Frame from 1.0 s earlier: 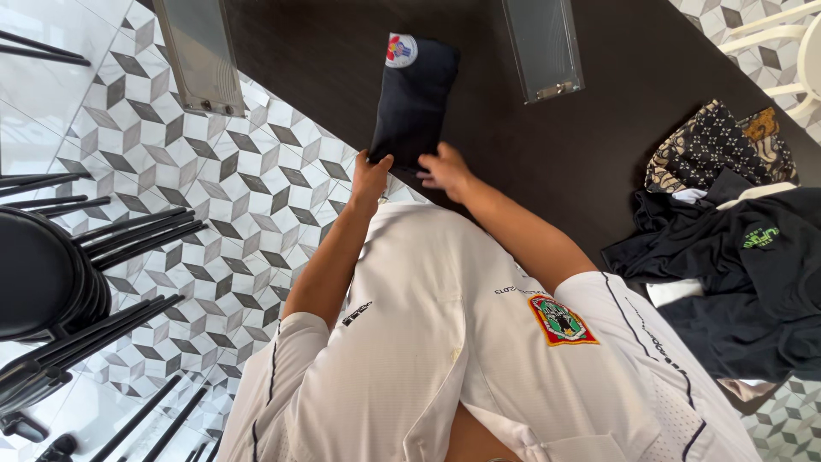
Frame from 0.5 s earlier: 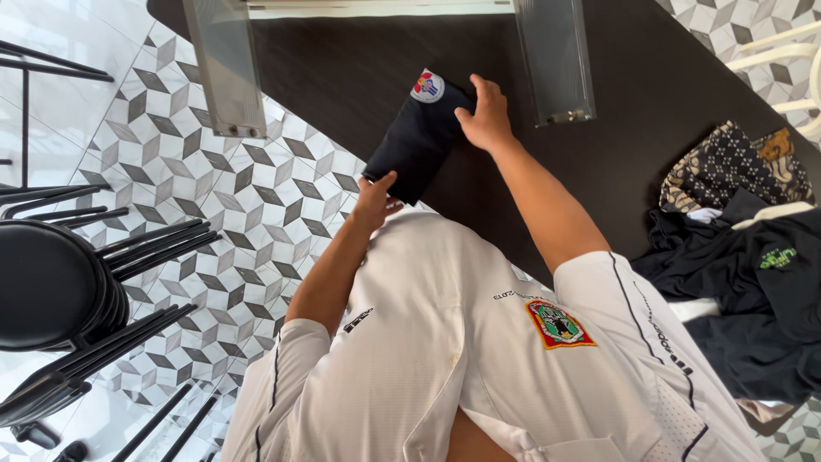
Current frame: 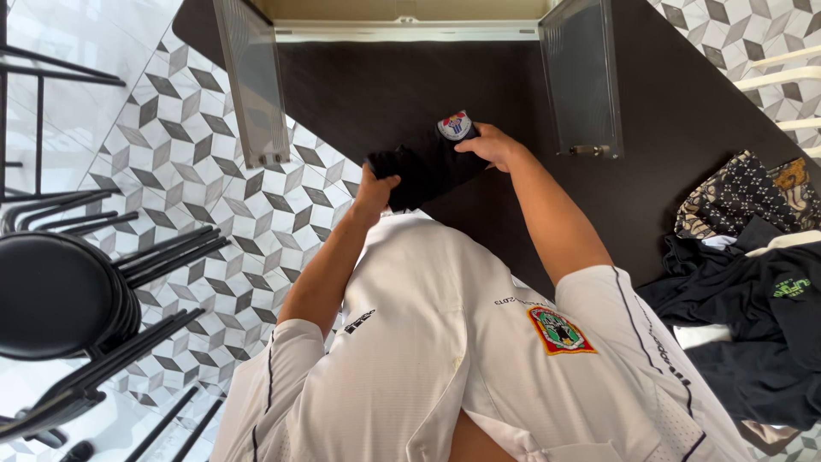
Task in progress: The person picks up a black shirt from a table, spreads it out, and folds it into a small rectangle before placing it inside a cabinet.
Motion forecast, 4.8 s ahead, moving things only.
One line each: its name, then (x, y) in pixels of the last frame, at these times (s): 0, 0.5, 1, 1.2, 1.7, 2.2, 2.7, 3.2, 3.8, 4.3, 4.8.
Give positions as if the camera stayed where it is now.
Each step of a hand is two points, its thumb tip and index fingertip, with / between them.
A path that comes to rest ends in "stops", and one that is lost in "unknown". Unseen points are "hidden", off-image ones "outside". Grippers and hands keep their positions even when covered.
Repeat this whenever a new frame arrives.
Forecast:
folded black shirt with round logo: (426, 163) (396, 30) (381, 38) (381, 42) (389, 44) (384, 43) (385, 39) (373, 33) (326, 70) stops
translucent gray cabinet door: (253, 82) (253, 82) (253, 82) (253, 82) (253, 82) (253, 82) (253, 82) (253, 82) (253, 82) (253, 82) (184, 95)
translucent gray cabinet door: (581, 77) (581, 77) (581, 77) (581, 77) (581, 77) (581, 77) (581, 77) (581, 77) (581, 77) (581, 77) (479, 106)
left hand: (397, 176)/(381, 162) (338, 40)/(312, 13) (323, 37)/(325, 40) (326, 40)/(326, 45) (370, 53)/(363, 53) (373, 58)/(356, 35) (393, 35)/(376, 31) (383, 47)/(363, 31) (362, 110)/(345, 80) (282, 202)/(234, 195) (296, 173)/(270, 142)
right hand: (456, 145)/(462, 124) (440, 49)/(447, 18) (427, 41)/(425, 45) (427, 46)/(429, 48) (423, 48)/(422, 40) (421, 31)/(419, 33) (409, 25)/(411, 23) (404, 44)/(411, 29) (411, 106)/(411, 76) (534, 188)/(563, 173) (495, 161)/(545, 147)

